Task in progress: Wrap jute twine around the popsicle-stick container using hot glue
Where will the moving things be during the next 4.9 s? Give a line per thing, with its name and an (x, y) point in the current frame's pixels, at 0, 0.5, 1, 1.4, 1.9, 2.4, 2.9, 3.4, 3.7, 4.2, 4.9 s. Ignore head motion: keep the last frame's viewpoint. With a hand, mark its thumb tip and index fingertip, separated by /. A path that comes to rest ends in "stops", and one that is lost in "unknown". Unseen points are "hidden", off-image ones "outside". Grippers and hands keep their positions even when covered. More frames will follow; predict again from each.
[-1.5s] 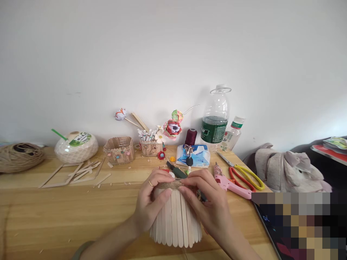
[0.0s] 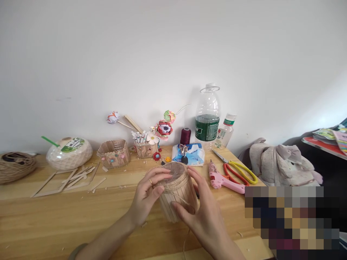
popsicle-stick container: (177, 192) (170, 200) (172, 206) (173, 207) (175, 209) (171, 211) (171, 211) (171, 211) (172, 210) (173, 209) (174, 208)
pink hot glue gun: (221, 181) (221, 181) (218, 179) (220, 184) (231, 227) (212, 233) (210, 232) (213, 231) (217, 229) (222, 227) (227, 221)
jute twine strand: (178, 183) (173, 196) (174, 205) (176, 206) (177, 209) (172, 193) (171, 192) (171, 202) (173, 205) (175, 210) (177, 213)
left hand: (164, 184)/(173, 177) (155, 171)/(163, 174) (155, 175)/(162, 177) (154, 182)/(163, 180) (157, 185)/(165, 182) (159, 191)/(168, 184) (160, 190)/(167, 184) (159, 190)/(167, 184) (158, 188)/(166, 183) (156, 186)/(166, 182) (153, 184)/(164, 181)
right hand: (179, 198)/(188, 170) (209, 184)/(205, 172) (233, 182)/(225, 177) (231, 181)/(225, 180) (236, 222)/(224, 223) (219, 217)/(211, 227) (217, 215)/(211, 228) (221, 218)/(216, 228) (221, 215)/(220, 229) (224, 213)/(224, 228) (226, 219)/(231, 225)

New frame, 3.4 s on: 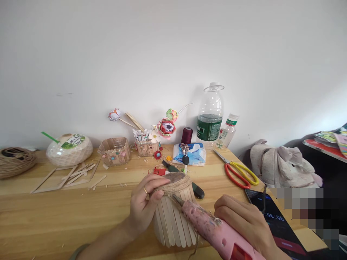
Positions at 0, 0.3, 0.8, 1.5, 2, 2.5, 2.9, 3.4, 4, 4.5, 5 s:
pink hot glue gun: (218, 233) (221, 231) (227, 229) (232, 223) (232, 219) (227, 207) (223, 184) (225, 187) stops
jute twine strand: (173, 202) (175, 205) (178, 210) (179, 213) (178, 214) (179, 216) (179, 215) (177, 214) (186, 186) (191, 185) (191, 184)
left hand: (162, 190)/(169, 183) (160, 187)/(168, 183) (158, 185)/(168, 182) (155, 183)/(166, 181) (153, 181)/(165, 180) (153, 181)/(164, 180) (153, 182)/(164, 181) (153, 183)/(165, 181) (157, 185)/(168, 183) (155, 184)/(167, 182) (154, 183)/(166, 183)
right hand: (225, 220)/(219, 229) (225, 217)/(223, 230) (228, 215)/(228, 230) (229, 221)/(234, 227) (225, 217)/(236, 225) (222, 205)/(226, 212) (234, 190)/(231, 187) (184, 232)/(192, 218) (192, 183)/(188, 194) (197, 185)/(193, 194) (195, 183)/(192, 190)

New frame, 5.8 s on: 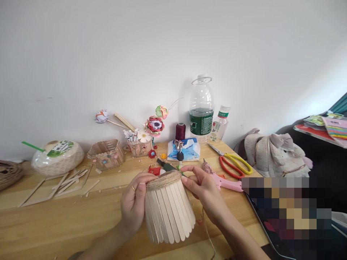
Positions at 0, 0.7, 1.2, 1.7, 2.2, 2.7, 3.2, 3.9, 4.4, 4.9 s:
popsicle-stick container: (169, 207) (165, 213) (170, 210) (171, 205) (175, 194) (176, 189) (175, 187) (178, 191) stops
pink hot glue gun: (218, 181) (218, 181) (218, 181) (218, 181) (218, 181) (218, 181) (218, 181) (214, 181) (300, 152) (252, 201)
jute twine strand: (181, 176) (175, 179) (176, 188) (176, 187) (179, 175) (186, 169) (178, 185) (183, 194) stops
left hand: (143, 182)/(156, 181) (139, 172)/(151, 175) (153, 201)/(158, 178) (164, 210)/(165, 182) (182, 231)/(162, 165) (179, 221)/(158, 165) (179, 217)/(159, 164) (179, 221)/(162, 167) (178, 217)/(163, 168) (179, 218)/(164, 168)
right hand: (181, 174)/(181, 173) (188, 180)/(173, 177) (191, 183)/(182, 166) (187, 182)/(181, 165) (184, 173)/(183, 160) (190, 169)/(189, 171) (190, 216)/(190, 227) (232, 185)/(220, 180) (268, 155)/(266, 143) (237, 203)/(225, 197)

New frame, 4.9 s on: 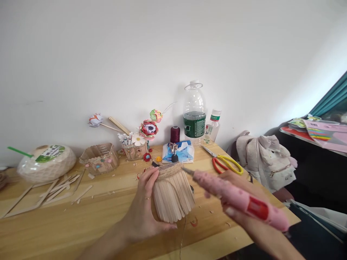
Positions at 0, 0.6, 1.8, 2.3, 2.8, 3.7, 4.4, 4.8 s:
pink hot glue gun: (236, 197) (208, 204) (211, 198) hidden hidden (219, 183) (206, 180) (210, 181)
right hand: (223, 200)/(214, 196) (197, 210)/(203, 208) (202, 199)/(206, 204) unknown

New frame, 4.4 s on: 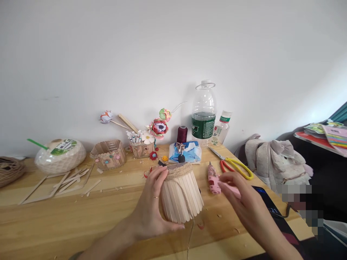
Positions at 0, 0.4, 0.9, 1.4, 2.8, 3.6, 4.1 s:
popsicle-stick container: (181, 194) (181, 193) (181, 194) (180, 195) (174, 187) (174, 190) (182, 196)
pink hot glue gun: (216, 183) (222, 185) (222, 185) (222, 185) (218, 183) (248, 165) (282, 172)
jute twine strand: (185, 198) (183, 200) (190, 202) (194, 184) (196, 215) stops
left hand: (180, 221)/(166, 171) (179, 216)/(169, 173) (178, 215)/(173, 178) (181, 218)/(175, 179) (175, 208)/(176, 186) (174, 215)/(174, 204) (252, 206)/(250, 200)
right hand: (221, 183)/(218, 182) (189, 202)/(188, 210) (192, 213)/(192, 208) (200, 182)/(199, 189) (230, 181)/(222, 173) (248, 176)/(241, 171) (276, 189)/(273, 190)

